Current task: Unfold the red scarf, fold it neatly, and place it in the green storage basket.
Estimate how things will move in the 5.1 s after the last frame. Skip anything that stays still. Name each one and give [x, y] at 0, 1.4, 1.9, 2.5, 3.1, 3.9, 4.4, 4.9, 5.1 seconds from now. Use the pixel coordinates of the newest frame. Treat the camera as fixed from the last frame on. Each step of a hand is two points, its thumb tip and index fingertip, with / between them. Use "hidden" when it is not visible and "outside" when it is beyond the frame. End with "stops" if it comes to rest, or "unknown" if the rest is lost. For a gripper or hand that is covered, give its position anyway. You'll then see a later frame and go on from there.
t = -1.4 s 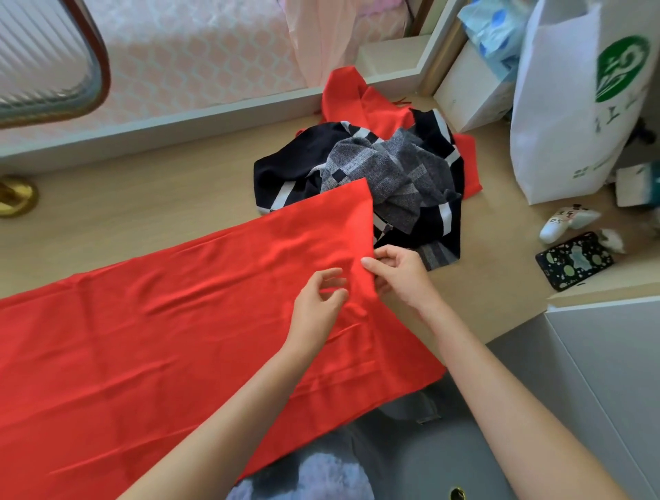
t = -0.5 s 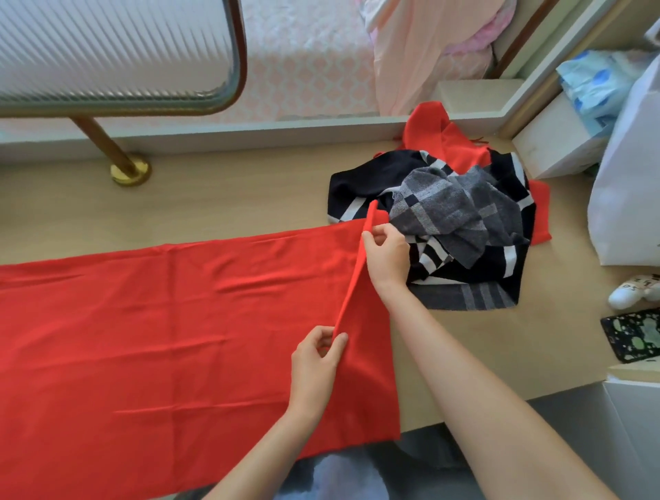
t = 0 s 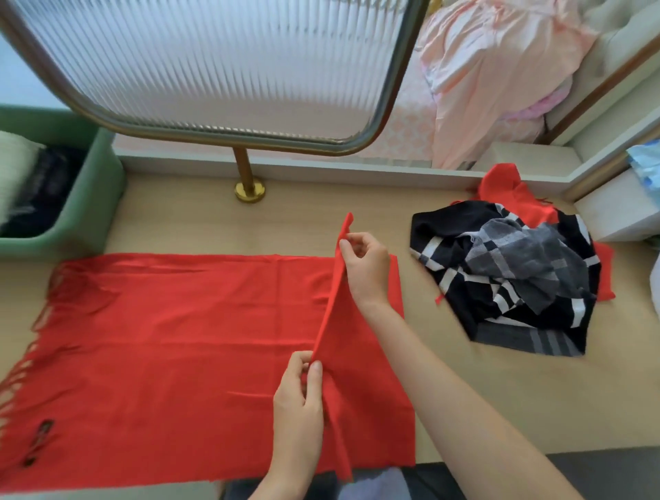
red fringed scarf: [211, 366] [139, 333] [121, 377] [224, 361] [254, 352] [276, 350] [282, 345] stops
left hand: [318, 363]/[328, 368] [8, 417]/[1, 411] [70, 385]/[71, 350] [182, 379]/[176, 345] [248, 301]/[239, 276] [274, 292]/[270, 266] [286, 292]/[282, 265] stops
right hand: [343, 242]/[340, 242] [60, 282]/[70, 271] [115, 321]/[136, 286] [226, 319]/[244, 286] [293, 273]/[309, 246] [335, 265]/[341, 248] [332, 272]/[343, 270] [350, 258]/[374, 265] [349, 247]/[370, 262]

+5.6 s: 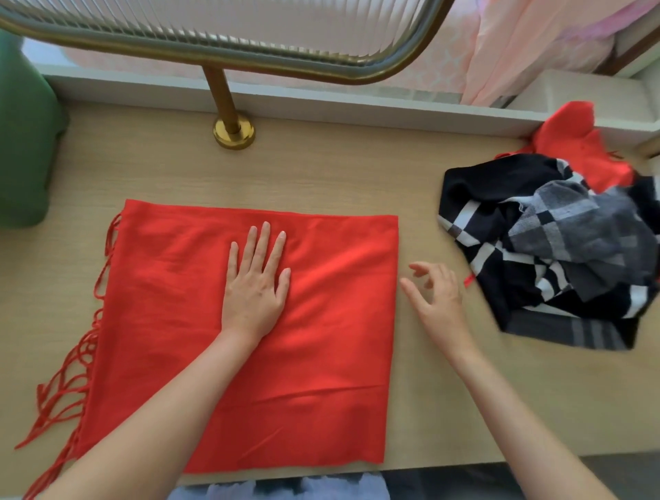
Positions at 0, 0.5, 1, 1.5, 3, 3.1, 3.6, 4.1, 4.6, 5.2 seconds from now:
red fringed scarf: [263, 340] [242, 343] [237, 346] [239, 345] [263, 342] [262, 339] [238, 315] [241, 316] [244, 318] [249, 341]
left hand: [285, 269]/[279, 233] [359, 459]/[357, 403] [336, 403]/[335, 401] [323, 388]/[317, 396] [260, 367]/[246, 326] [259, 368]/[245, 326] [284, 355]/[279, 313] [285, 354]/[281, 313] [288, 356]/[286, 315] [429, 391]/[380, 352]
right hand: [401, 278]/[408, 269] [373, 399]/[376, 405] [358, 416]/[358, 396] [340, 433]/[339, 423] [336, 385]/[359, 344] [342, 381]/[370, 343] [389, 337]/[398, 335] [380, 366]/[401, 377] [398, 372]/[412, 377] [388, 260]/[397, 264]

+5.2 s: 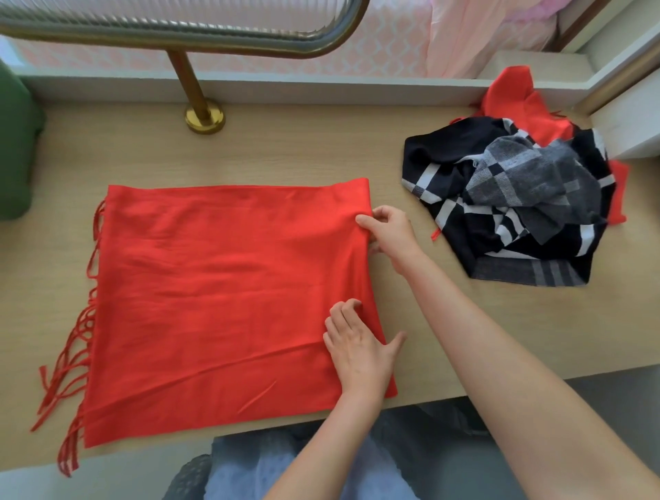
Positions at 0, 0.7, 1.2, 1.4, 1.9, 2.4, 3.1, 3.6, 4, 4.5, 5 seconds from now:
red fringed scarf: [235, 304] [177, 310] [161, 318] [158, 319] [181, 309] [180, 305] [186, 304] [175, 305] [166, 310] [160, 310] [149, 287]
left hand: [406, 333]/[359, 304] [232, 329]/[240, 332] [100, 360]/[102, 351] [93, 371]/[77, 351] [151, 350]/[139, 313] [156, 295]/[147, 258] [164, 255]/[155, 221] [151, 410]/[160, 360] [131, 443]/[149, 389] [128, 461]/[139, 410] [91, 391]/[113, 367]
right hand: [358, 220]/[366, 222] [239, 193]/[241, 186] [108, 231]/[116, 222] [114, 234]/[113, 220] [165, 268]/[183, 231] [190, 329]/[202, 286] [201, 221]/[224, 186] [206, 384]/[220, 337] [232, 427]/[199, 385] [223, 386]/[228, 377] [233, 327]/[224, 344]

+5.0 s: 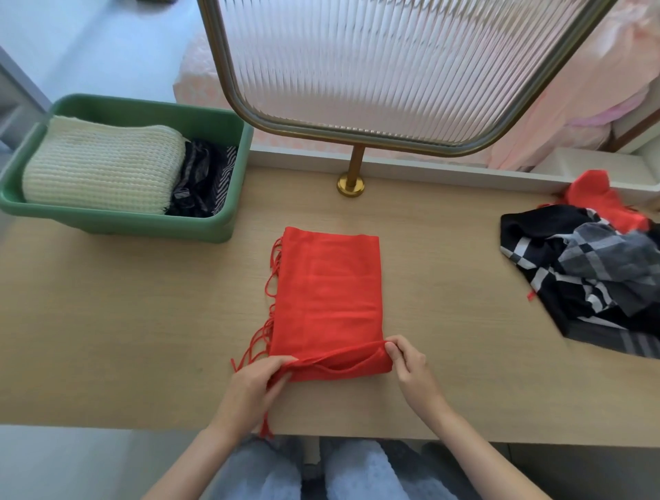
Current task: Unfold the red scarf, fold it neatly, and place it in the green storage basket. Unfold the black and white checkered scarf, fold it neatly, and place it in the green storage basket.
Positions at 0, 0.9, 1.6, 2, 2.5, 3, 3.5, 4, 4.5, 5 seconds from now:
red fringed scarf: [330, 304] [330, 272] [331, 271] [335, 283] [290, 254] [184, 158] [203, 176] [211, 187] [205, 175] [201, 173]
left hand: [289, 375]/[298, 361] [299, 233]/[287, 217] [299, 264]/[285, 245] [302, 276]/[284, 244] [258, 274]/[256, 260] [174, 188]/[175, 185] [191, 205]/[194, 196] [182, 183]/[174, 159] [201, 192]/[189, 185] [309, 188]/[310, 180]
right hand: [388, 344]/[381, 356] [372, 251]/[378, 242] [353, 267]/[369, 238] [370, 279]/[366, 253] [321, 201]/[297, 185] [182, 84]/[148, 86] [212, 132]/[191, 134] [180, 176]/[172, 132] [217, 187]/[187, 135] [350, 211]/[342, 193]

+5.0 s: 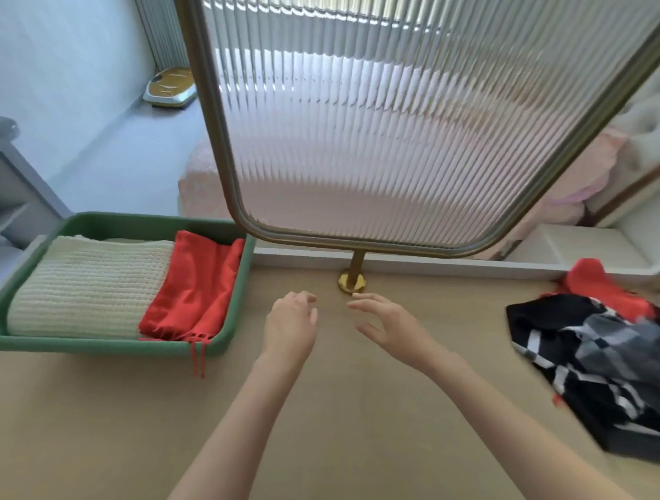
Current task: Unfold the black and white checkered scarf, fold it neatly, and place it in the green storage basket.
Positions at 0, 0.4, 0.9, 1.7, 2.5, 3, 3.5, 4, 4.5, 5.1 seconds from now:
black, grey and white checkered scarf: [598, 361] [598, 361] [598, 361] [605, 371] [554, 385] [485, 410] [410, 411] [284, 398] [187, 471] [199, 458]
left hand: [312, 304]/[312, 292] [473, 366]/[467, 355] [536, 382]/[529, 378] [543, 378]/[532, 381] [373, 437]/[369, 431] [225, 472]/[225, 461] outside outside outside outside
right hand: [355, 326]/[346, 304] [571, 391]/[561, 374] [630, 384]/[656, 357] [580, 409]/[569, 411] [456, 455]/[445, 447] [311, 492]/[300, 479] [166, 474]/[175, 466] [3, 438]/[1, 442] outside [23, 455]/[37, 401]

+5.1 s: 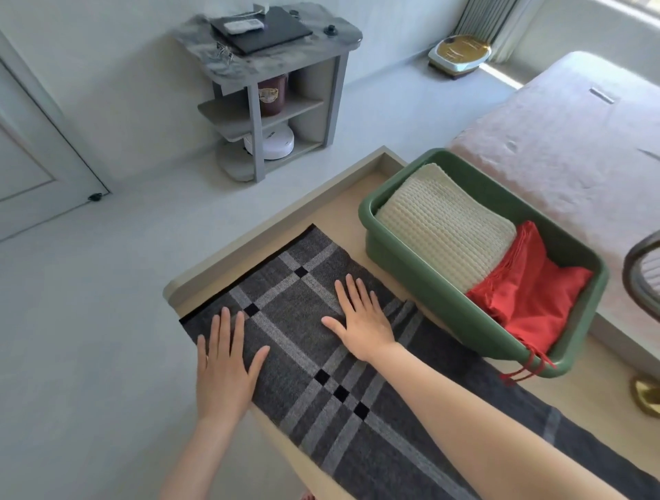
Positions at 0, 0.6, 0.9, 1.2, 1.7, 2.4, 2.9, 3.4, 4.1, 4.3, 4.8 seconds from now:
black, grey and white checkered scarf: [387, 412] [399, 415] [493, 446] [493, 466] outside outside outside outside outside outside outside
left hand: [264, 344]/[234, 314] [278, 336]/[251, 302] [307, 350]/[288, 318] [417, 454]/[403, 416] outside/[401, 447] outside/[410, 439] outside/[474, 490] outside outside outside outside
right hand: [325, 315]/[340, 278] [355, 339]/[370, 299] [403, 405]/[416, 361] outside/[527, 492] outside outside outside outside outside outside outside

